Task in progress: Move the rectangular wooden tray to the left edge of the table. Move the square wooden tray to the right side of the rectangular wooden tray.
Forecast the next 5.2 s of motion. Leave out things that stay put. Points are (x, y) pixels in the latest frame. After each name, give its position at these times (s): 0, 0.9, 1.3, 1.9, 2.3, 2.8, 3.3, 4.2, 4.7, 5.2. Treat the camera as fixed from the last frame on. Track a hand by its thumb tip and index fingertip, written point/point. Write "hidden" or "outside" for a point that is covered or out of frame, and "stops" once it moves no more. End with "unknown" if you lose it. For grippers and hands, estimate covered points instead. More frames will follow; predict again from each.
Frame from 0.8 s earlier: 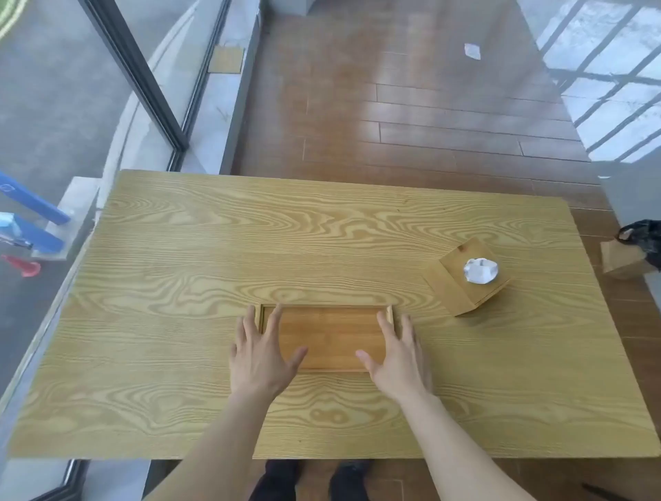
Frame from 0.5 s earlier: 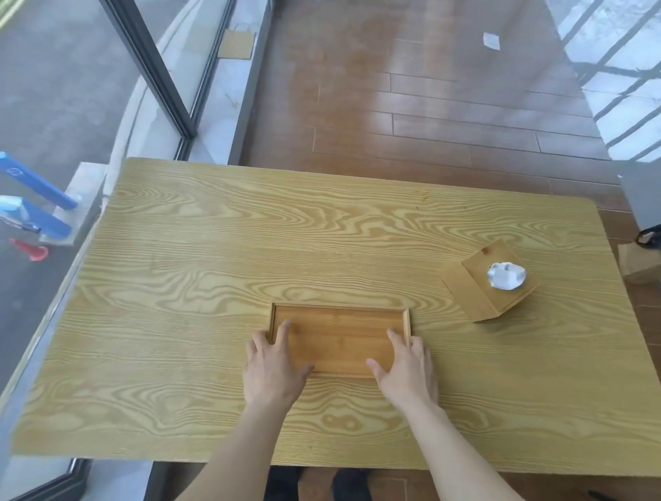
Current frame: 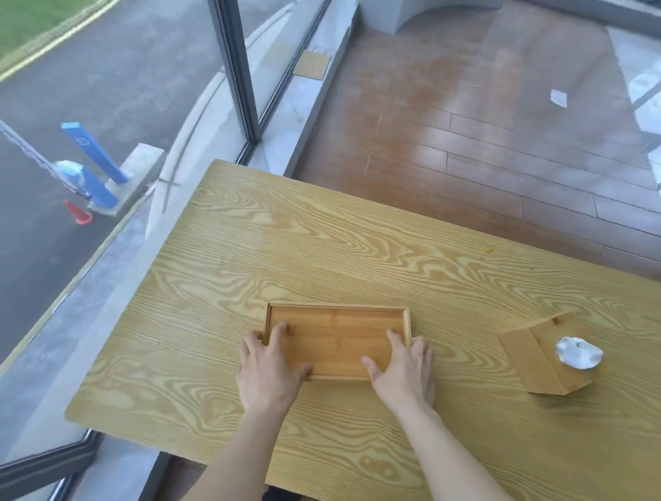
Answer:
rectangular wooden tray: (338, 341) (165, 308) (169, 298) (176, 277) (177, 275) (180, 276) (198, 261) stops
square wooden tissue box: (555, 354) (555, 354) (555, 354) (555, 354) (555, 354) (555, 354) (555, 354) (555, 354) (555, 354) (532, 338)
left hand: (312, 365)/(282, 322) (158, 352)/(115, 347) (178, 338)/(145, 314) (184, 310)/(150, 287) (185, 308)/(152, 286) (189, 307)/(153, 286) (201, 269)/(164, 232) (565, 326)/(518, 268) (553, 342)/(490, 321) (532, 333)/(499, 323)
right hand: (365, 357)/(392, 329) (178, 290)/(188, 255) (181, 317)/(189, 276) (187, 286)/(190, 252) (188, 285)/(191, 253) (187, 283)/(196, 249) (217, 254)/(244, 208) (615, 324)/(648, 301) (596, 340)/(605, 329) (571, 340)/(577, 338)

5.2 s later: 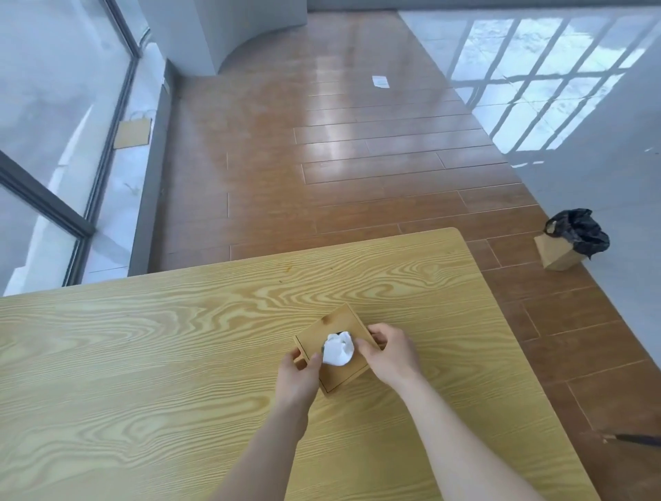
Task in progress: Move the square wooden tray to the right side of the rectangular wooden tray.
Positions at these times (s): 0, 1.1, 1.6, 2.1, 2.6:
square wooden tissue box: (336, 350) outside outside outside outside
left hand: (319, 353)/(302, 350) outside outside outside outside
right hand: (355, 342)/(360, 338) outside outside outside outside

